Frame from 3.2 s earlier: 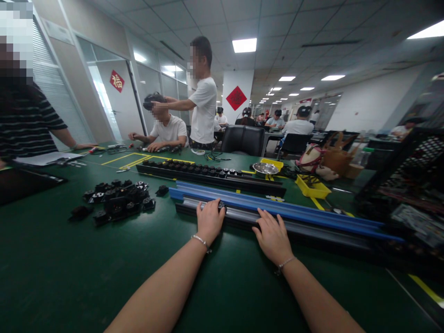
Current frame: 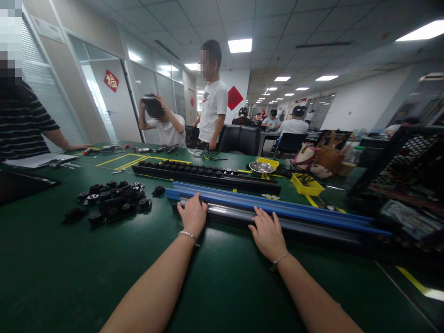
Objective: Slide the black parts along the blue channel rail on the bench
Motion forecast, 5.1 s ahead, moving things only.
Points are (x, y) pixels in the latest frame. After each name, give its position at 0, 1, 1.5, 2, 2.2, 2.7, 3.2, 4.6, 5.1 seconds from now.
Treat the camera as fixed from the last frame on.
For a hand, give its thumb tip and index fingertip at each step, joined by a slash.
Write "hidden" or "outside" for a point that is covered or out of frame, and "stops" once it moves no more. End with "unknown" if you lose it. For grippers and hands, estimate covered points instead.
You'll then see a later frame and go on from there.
small black plastic part: (201, 200) (200, 200) (200, 200) (200, 200) (200, 199) (200, 199) (193, 198) (183, 197) (181, 196)
left hand: (202, 203)/(199, 194) (201, 203)/(199, 193) (200, 203)/(198, 193) (201, 203)/(198, 194) (200, 203)/(198, 194) (200, 203)/(198, 194) (194, 202)/(192, 193) (183, 199)/(181, 192) (182, 199)/(179, 191)

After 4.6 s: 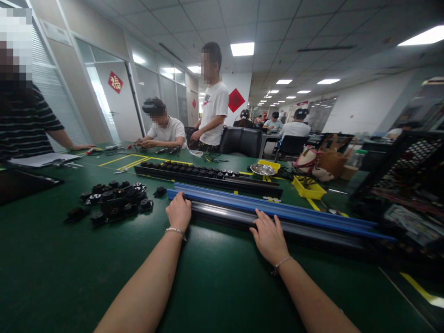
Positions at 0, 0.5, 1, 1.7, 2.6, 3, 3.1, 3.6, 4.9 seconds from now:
small black plastic part: (185, 198) (183, 197) (179, 197) (178, 197) (173, 196) (164, 195) (157, 197) (154, 201) hidden
left hand: (185, 200)/(182, 193) (184, 200)/(181, 192) (181, 199)/(179, 192) (180, 199)/(178, 192) (176, 198)/(174, 191) (165, 198)/(163, 192) (160, 200)/(157, 194) (156, 203)/(156, 199) (173, 197)/(171, 189)
right hand: (253, 227)/(253, 226) (253, 227)/(253, 226) (253, 228)/(253, 226) (253, 228)/(253, 226) (254, 228)/(254, 227) (254, 228)/(253, 227) (254, 228)/(253, 226) (271, 221)/(270, 219) (366, 240)/(377, 235)

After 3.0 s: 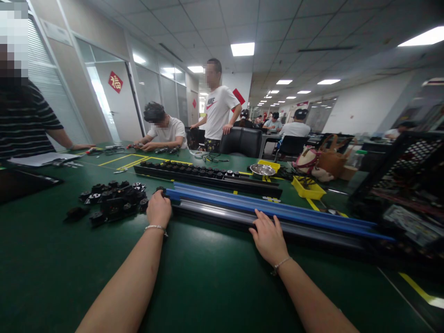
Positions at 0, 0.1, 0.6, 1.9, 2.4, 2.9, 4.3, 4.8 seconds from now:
small black plastic part: (163, 194) (156, 196) (153, 200) hidden hidden hidden hidden hidden
small black plastic part: hidden hidden hidden (377, 243) (375, 243) (371, 241) (352, 236) (340, 232)
left hand: (164, 198)/(162, 191) (159, 199)/(156, 193) (155, 202)/(155, 199) (172, 197)/(171, 188) (202, 208)/(203, 201) (201, 208)/(203, 201) (204, 211)/(204, 202) unknown
right hand: (253, 228)/(252, 227) (253, 228)/(252, 226) (269, 221)/(269, 219) (365, 240)/(376, 236) (365, 239)/(370, 236) (360, 238)/(368, 236) (340, 231)/(348, 230) (331, 229)/(336, 228)

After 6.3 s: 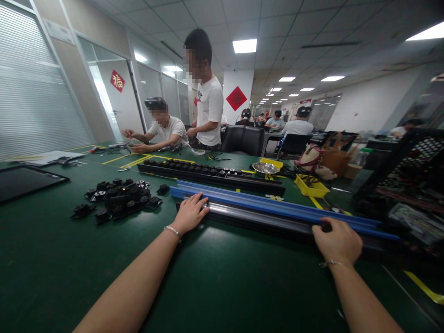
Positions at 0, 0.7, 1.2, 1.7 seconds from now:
small black plastic part: (326, 226) (306, 223) (304, 223) (295, 221)
left hand: (208, 208)/(207, 199) (207, 208)/(208, 199) (213, 210)/(216, 204) (214, 211)/(218, 205)
right hand: (320, 225)/(320, 221) (303, 221)/(302, 218) (301, 222)/(300, 219) (292, 220)/(291, 217)

